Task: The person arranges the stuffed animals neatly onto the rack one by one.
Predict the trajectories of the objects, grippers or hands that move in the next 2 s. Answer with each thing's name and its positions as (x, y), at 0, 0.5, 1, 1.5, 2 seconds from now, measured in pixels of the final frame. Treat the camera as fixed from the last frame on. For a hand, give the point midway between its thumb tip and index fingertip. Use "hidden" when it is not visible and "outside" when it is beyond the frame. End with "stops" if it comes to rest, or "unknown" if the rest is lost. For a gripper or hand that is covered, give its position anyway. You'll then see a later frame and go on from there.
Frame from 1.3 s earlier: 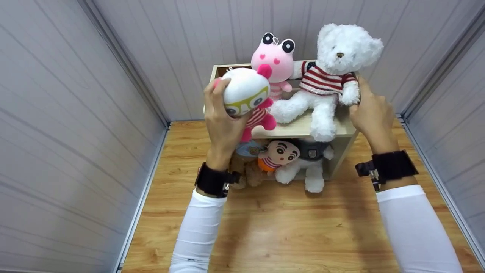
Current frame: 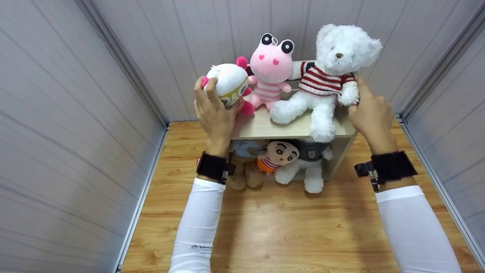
left hand: (226, 86) (221, 86) (216, 87) (213, 85) (215, 89)

